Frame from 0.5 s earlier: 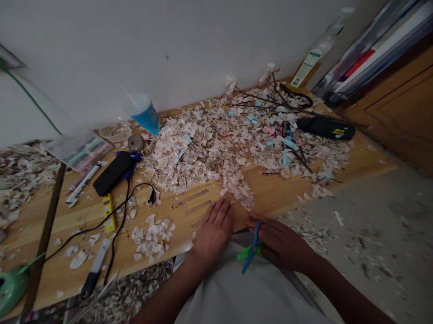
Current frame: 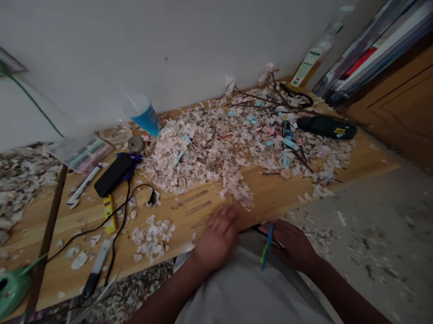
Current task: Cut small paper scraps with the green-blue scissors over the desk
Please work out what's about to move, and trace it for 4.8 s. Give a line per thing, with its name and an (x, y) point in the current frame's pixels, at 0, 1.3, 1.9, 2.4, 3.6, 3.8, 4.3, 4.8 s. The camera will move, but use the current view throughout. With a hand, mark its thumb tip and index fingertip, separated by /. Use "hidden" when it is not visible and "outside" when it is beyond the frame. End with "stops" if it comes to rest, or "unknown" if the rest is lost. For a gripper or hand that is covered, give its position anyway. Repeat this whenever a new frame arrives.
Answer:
green-blue scissors: (267, 247) (245, 215) (224, 174) (223, 181) (213, 192) stops
small pale paper scrap: hidden (213, 184) (213, 184) (212, 185) (198, 183) stops
left hand: (237, 233)/(244, 220) (214, 185)/(215, 193) (213, 184)/(216, 191) (214, 183)/(214, 185) (201, 183)/(199, 182) stops
right hand: (267, 242)/(259, 230) (246, 217)/(240, 207) (219, 182)/(223, 174) (217, 185)/(221, 174) (220, 203)/(218, 198) (218, 204)/(217, 199) (217, 201)/(217, 196) (220, 199)/(219, 197)

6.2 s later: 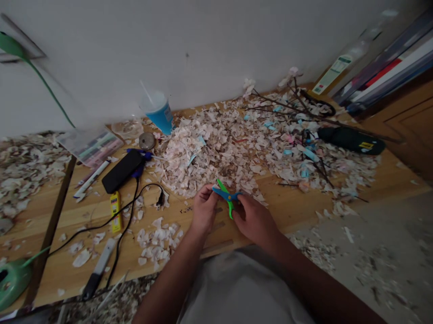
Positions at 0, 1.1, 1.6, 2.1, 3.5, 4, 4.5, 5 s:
small pale paper scrap: (214, 188) (218, 189) (217, 190) (218, 191) stops
left hand: (219, 190)/(219, 190) (225, 192)/(222, 193) (223, 191)/(222, 192) (227, 194)/(224, 194) stops
right hand: (236, 210)/(234, 203) (239, 209)/(236, 204) (239, 209)/(237, 205) (240, 210)/(238, 204) stops

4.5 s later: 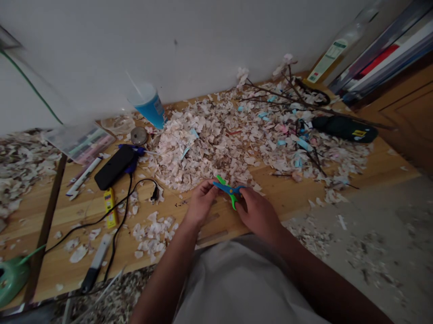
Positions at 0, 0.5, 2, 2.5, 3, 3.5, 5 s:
right hand: (239, 202)/(236, 195) (237, 202)/(235, 196) (235, 207)/(235, 203) (233, 206)/(233, 203) (232, 208)/(233, 201) (233, 206)/(233, 204) (243, 203)/(243, 202)

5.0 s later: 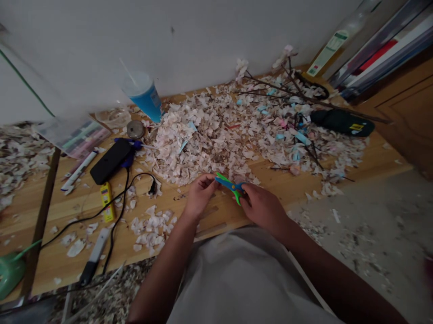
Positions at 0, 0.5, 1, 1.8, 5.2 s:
green-blue scissors: (233, 187) (237, 187) (327, 155) (216, 224) (226, 215)
small pale paper scrap: (215, 179) (218, 180) (225, 181) hidden hidden
left hand: (220, 180)/(219, 181) (224, 182)/(222, 184) (227, 187)/(225, 188) (125, 176)/(116, 165) unknown
right hand: (241, 197)/(241, 195) (249, 197)/(246, 195) (291, 170)/(291, 164) (228, 218)/(214, 209) (233, 217)/(224, 201)

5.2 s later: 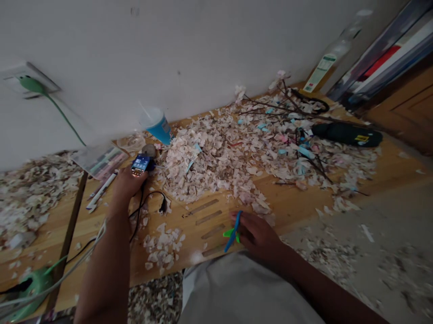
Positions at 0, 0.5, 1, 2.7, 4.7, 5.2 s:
green-blue scissors: (233, 233) (236, 236) (274, 207) (259, 218) (303, 186) (302, 187)
right hand: (241, 235)/(231, 219) (244, 237)/(231, 221) (273, 213)/(277, 203) (262, 223)/(255, 206) (293, 193)/(303, 186) (292, 192)/(301, 186)

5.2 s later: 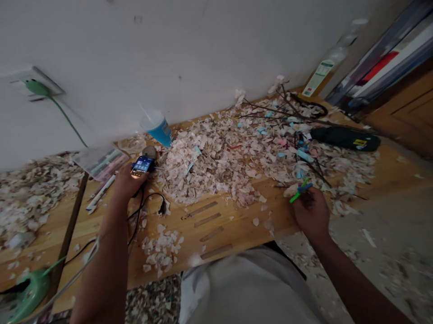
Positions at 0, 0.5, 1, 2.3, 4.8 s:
left hand: (148, 173)/(138, 167) (151, 171)/(136, 161) (152, 170)/(134, 159) (156, 169)/(142, 157) unknown

